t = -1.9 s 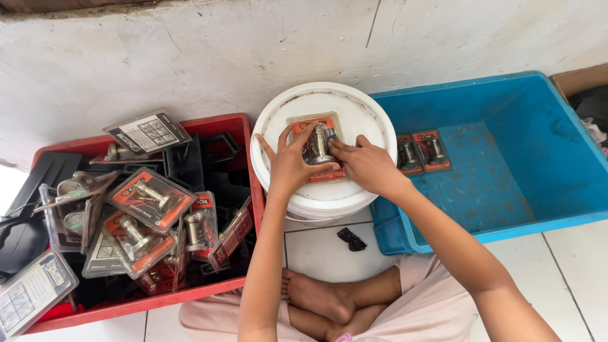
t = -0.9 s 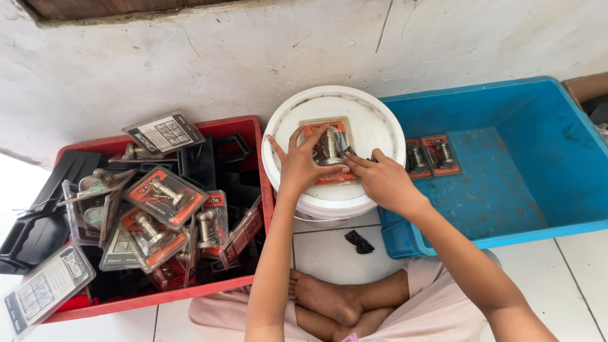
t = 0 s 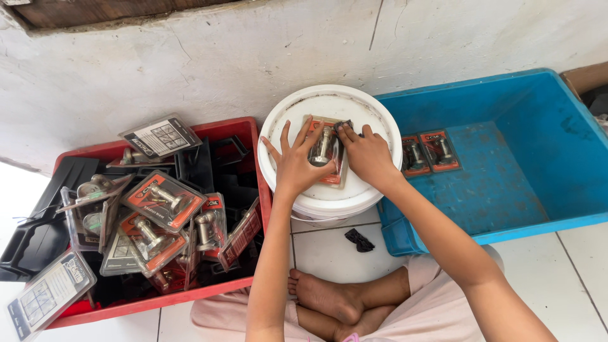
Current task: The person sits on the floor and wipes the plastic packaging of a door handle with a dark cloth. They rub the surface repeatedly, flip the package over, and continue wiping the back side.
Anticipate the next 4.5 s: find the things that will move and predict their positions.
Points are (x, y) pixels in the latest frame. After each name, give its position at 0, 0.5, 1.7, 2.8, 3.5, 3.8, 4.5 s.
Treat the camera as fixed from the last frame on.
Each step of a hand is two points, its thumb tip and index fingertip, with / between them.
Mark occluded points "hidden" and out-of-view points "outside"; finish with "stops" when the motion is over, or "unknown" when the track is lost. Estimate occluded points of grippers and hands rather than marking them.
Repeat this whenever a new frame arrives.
dark wiping cloth: (344, 127) (358, 149) (345, 122) (359, 138) (344, 120) (349, 130) (348, 128)
left hand: (340, 161)/(324, 123) (328, 147)/(326, 138) (327, 145)/(322, 136) (330, 145)/(322, 139) (346, 169)/(322, 117) (347, 168)/(327, 119) (346, 171)/(328, 123)
right hand: (354, 148)/(341, 130) (363, 170)/(353, 151) (359, 142)/(344, 133) (366, 158)/(355, 150) (355, 138)/(342, 133) (356, 152)/(342, 147) (359, 148)/(341, 140)

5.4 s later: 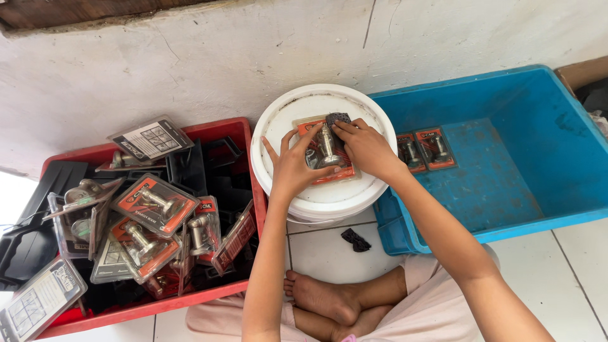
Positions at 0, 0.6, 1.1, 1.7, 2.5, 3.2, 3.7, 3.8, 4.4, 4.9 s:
packaged metal door handle: (325, 149) (325, 148) (324, 150) (328, 148) (326, 150) (324, 149) (315, 147) (310, 143) (320, 150) (319, 150)
dark wiping cloth: (338, 121) (344, 137) (334, 117) (348, 146) (335, 118) (349, 149) (347, 143) (345, 145) (343, 126) (351, 152)
left hand: (340, 172)/(321, 123) (342, 173)/(320, 124) (342, 172)/(320, 124) (341, 175)/(324, 119) (342, 171)/(327, 123) (343, 172)/(324, 123) (337, 158)/(307, 124) (335, 152)/(298, 124) (327, 151)/(321, 138) (323, 151)/(320, 138)
right hand: (349, 143)/(334, 130) (355, 157)/(338, 150) (348, 137)/(331, 127) (361, 170)/(344, 160) (349, 136)/(332, 126) (364, 170)/(348, 162) (362, 164)/(344, 154) (359, 167)/(342, 156) (350, 146)/(342, 138) (363, 169)/(350, 163)

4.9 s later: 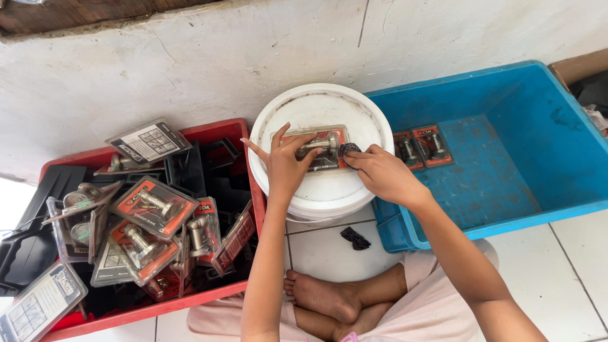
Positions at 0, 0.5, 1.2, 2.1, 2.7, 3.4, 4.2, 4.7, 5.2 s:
dark wiping cloth: (349, 150) (343, 129) (322, 160) (349, 125) (344, 147) (347, 150) (340, 144) (344, 139) (355, 124)
left hand: (320, 150)/(317, 137) (316, 146)/(316, 132) (315, 146)/(316, 130) (325, 150)/(324, 139) (333, 157)/(322, 129) stops
right hand: (360, 167)/(348, 162) (353, 148)/(341, 133) (316, 190)/(306, 185) (353, 151)/(339, 144) (351, 175)/(336, 165) (350, 172)/(336, 166) (350, 168)/(336, 161) (351, 160)/(335, 149) (362, 140)/(354, 120)

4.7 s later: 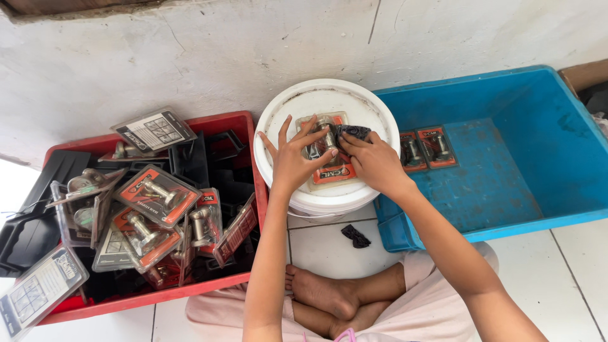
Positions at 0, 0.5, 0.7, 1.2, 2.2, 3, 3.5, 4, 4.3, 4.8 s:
packaged metal door handle: (327, 149) (329, 150) (330, 148) (329, 148) (322, 121) (324, 140) (327, 140) stops
dark wiping cloth: (353, 133) (364, 119) (364, 116) (381, 127) (381, 127) (381, 127) (381, 127) (369, 125) (364, 120) (345, 122)
left hand: (337, 151)/(330, 129) (336, 151)/(329, 129) (336, 149)/(325, 125) (298, 139)/(294, 130) (300, 118)/(293, 107) (291, 161)/(306, 160) (300, 141)/(290, 129) (304, 144)/(310, 125) (316, 144)/(320, 126) (327, 146)/(326, 128)
right hand: (356, 157)/(341, 146) (368, 137)/(361, 117) (365, 134)/(361, 110) (350, 130)/(344, 117) (349, 115)/(349, 105) (355, 146)/(359, 158) (359, 145)/(358, 152) (368, 127)/(365, 119) (360, 136)/(357, 123) (344, 135)/(337, 130)

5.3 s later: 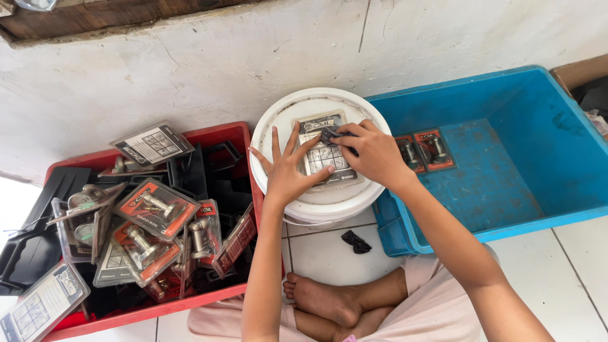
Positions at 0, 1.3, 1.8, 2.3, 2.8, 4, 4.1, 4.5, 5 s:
dark wiping cloth: (333, 137) (319, 170) (331, 176) (343, 170) (349, 167) (345, 126) (345, 132) (337, 125) (338, 123)
left hand: (334, 168)/(321, 139) (336, 197)/(307, 126) (339, 200)/(309, 127) (340, 194)/(308, 127) (344, 189)/(308, 126) (343, 186)/(302, 120) (343, 186)/(303, 121) (341, 188)/(306, 127) (342, 188)/(307, 126)
right hand: (341, 145)/(339, 146) (334, 181)/(321, 181) (351, 184)/(338, 185) (359, 176)/(350, 181) (360, 172)/(352, 174) (354, 142)/(347, 137) (356, 149)/(350, 146) (352, 137)/(344, 135) (355, 139)/(343, 133)

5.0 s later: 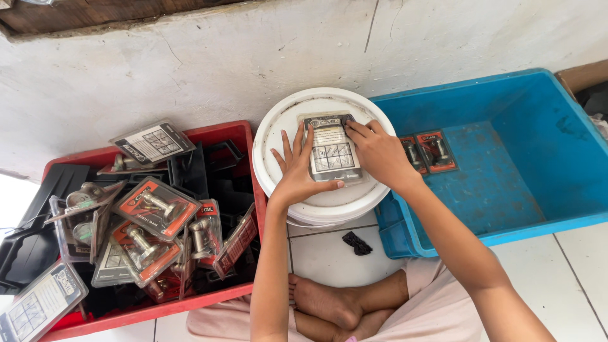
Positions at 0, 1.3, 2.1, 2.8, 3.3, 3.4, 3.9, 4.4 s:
dark wiping cloth: (348, 124) (352, 140) (355, 173) (326, 152) (330, 160) (337, 156) (330, 161) (325, 132)
right hand: (360, 141)/(349, 134) (364, 164)/(349, 151) (363, 192)/(347, 183) (339, 165)/(330, 157) (348, 174)/(337, 169) (357, 168)/(346, 163) (342, 167)/(337, 168) (339, 137)/(331, 140)

